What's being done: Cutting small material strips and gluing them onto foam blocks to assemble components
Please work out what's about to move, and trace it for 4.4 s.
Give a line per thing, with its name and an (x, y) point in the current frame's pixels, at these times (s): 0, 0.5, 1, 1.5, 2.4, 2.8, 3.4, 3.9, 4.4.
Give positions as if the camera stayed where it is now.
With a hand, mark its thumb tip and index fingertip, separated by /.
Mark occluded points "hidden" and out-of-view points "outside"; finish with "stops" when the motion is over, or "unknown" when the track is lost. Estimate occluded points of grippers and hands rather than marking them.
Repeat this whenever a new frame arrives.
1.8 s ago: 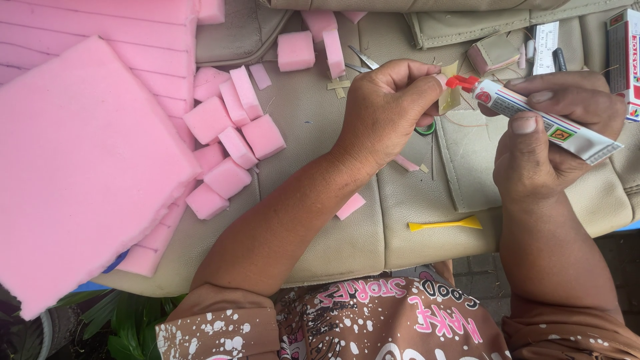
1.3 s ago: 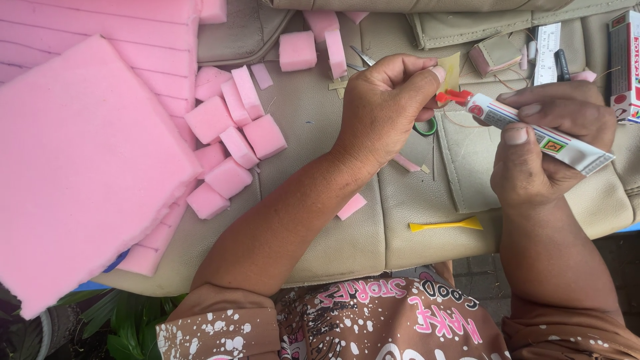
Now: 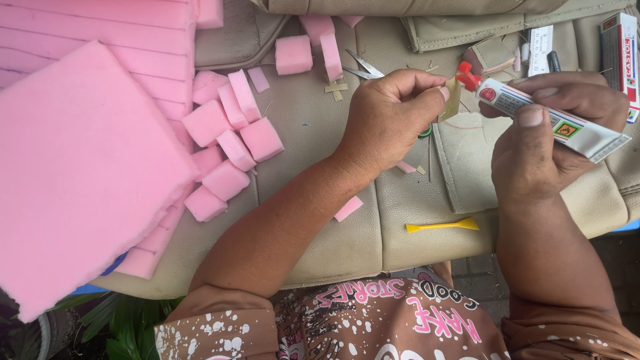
white glue tube with red nozzle: (546, 118) (554, 119) (531, 74) (482, 127) stops
small beige material strip: (450, 99) (452, 98) (432, 81) (432, 92) (462, 95) (468, 89) (462, 88) stops
pink foam block with beige covering: (405, 166) (405, 166) (405, 166) (405, 166) (405, 166) (414, 154) (445, 97) (431, 101) (430, 100)
left hand: (440, 94)/(449, 90) (441, 93)/(450, 85) (422, 72)/(429, 67) (423, 86)/(429, 80) (422, 131)/(440, 94) (403, 167)/(416, 153) (441, 109)/(447, 76) stops
right hand: (536, 107)/(558, 98) (543, 106)/(561, 99) (550, 40)/(532, 24) (487, 71)/(495, 52) (473, 97)/(474, 95) (483, 93)/(482, 92) (488, 86)/(477, 100) (483, 88)/(473, 101) (482, 90)/(470, 101)

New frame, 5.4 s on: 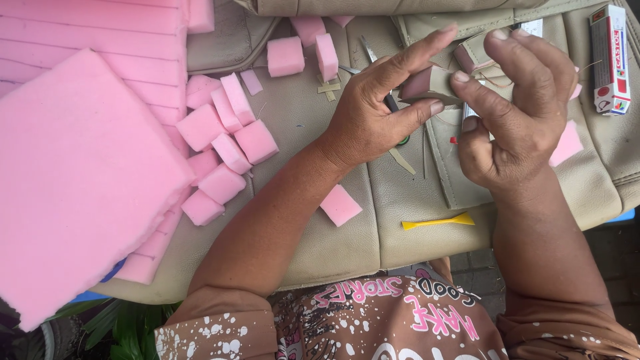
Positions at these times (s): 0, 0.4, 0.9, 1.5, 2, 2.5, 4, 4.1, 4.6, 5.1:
pink foam block with beige covering: (428, 86) (435, 98) (445, 109) (424, 109) (447, 99) (433, 100) (452, 103) (447, 104) (451, 102) (443, 93)
left hand: (444, 106)/(445, 34) (444, 108)/(442, 79) (450, 120)/(451, 64) (453, 134)/(460, 31) (451, 120)/(460, 46) (435, 101)/(447, 67) (449, 135)/(453, 73) (440, 134)/(449, 73) (432, 126)/(448, 43) (438, 105)/(446, 31)
right hand: (482, 108)/(453, 81) (494, 119)/(484, 71) (460, 154)/(465, 83) (454, 176)/(442, 94) (519, 181)/(479, 75) (435, 167)/(468, 58) (466, 142)/(467, 71) (454, 139)/(465, 71) (447, 137)/(472, 66) (446, 113)/(494, 39)

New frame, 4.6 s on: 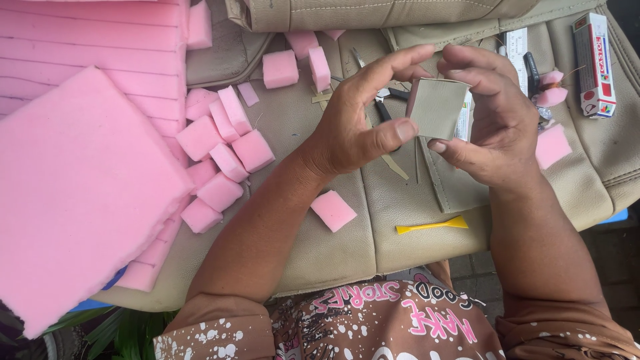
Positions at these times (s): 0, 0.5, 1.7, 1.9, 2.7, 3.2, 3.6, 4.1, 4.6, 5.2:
pink foam block with beige covering: (437, 108) (431, 99) (386, 160) stops
pink foam block with beige covering: (461, 58) (461, 58) (461, 58) (461, 58) (389, 92) (384, 104) (392, 105) (393, 109) (389, 113) (396, 104)
left hand: (416, 131)/(429, 52) (424, 111)/(427, 42) (369, 34)/(374, 29) unknown
right hand: (433, 141)/(452, 74) (433, 118)/(474, 48) (481, 67)/(488, 50) (510, 51)/(513, 32) (386, 122)/(386, 65) (405, 119)/(403, 83) (405, 128)/(408, 73) (409, 121)/(415, 111) (405, 126)/(405, 77) (406, 117)/(407, 78)

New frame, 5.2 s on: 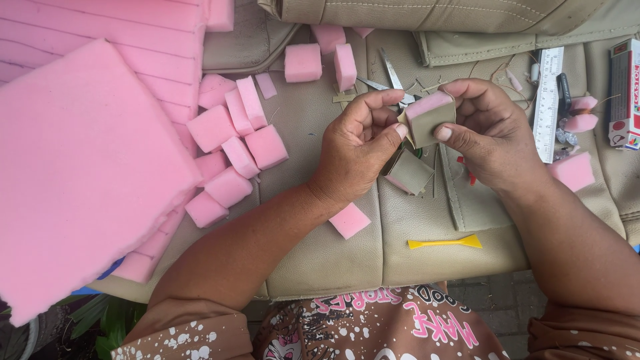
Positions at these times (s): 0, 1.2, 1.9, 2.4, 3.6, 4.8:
pink foam block with beige covering: (429, 119) (420, 115) (412, 121) (414, 125) (463, 83) (457, 71)
left hand: (403, 129)/(399, 97) (416, 133)/(416, 108) (417, 138)/(395, 74) (421, 144)/(399, 72) (402, 150)/(415, 127) (413, 154)/(409, 120)
right hand: (438, 133)/(444, 92) (424, 151)/(444, 89) (427, 161)/(433, 89) (426, 157)/(436, 87) (470, 107)/(474, 58) (440, 121)/(432, 97)

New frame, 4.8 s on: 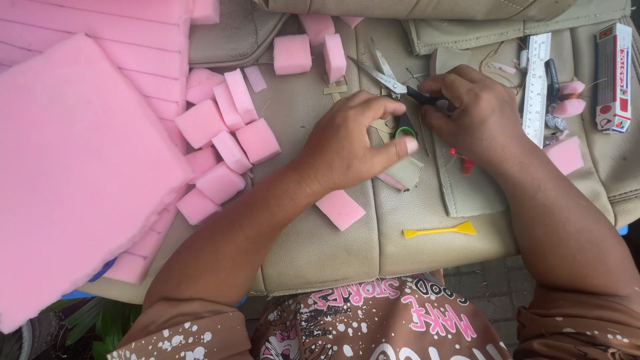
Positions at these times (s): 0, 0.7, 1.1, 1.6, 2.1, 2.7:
pink foam block with beige covering: (402, 173) (402, 122) (398, 140) (392, 162) (392, 162) hidden
pink foam block with beige covering: (447, 61) (447, 61) (449, 64) (443, 78) (434, 116) (447, 117)
left hand: (406, 144)/(401, 110) (399, 128)/(401, 96) (403, 162)/(417, 104) (395, 117)/(387, 79) (404, 128)/(399, 90) (418, 149)/(419, 120)
right hand: (432, 110)/(424, 87) (428, 154)/(424, 93) (465, 74)/(471, 51) (432, 107)/(454, 58) (436, 137)/(440, 89) (435, 140)/(452, 103)

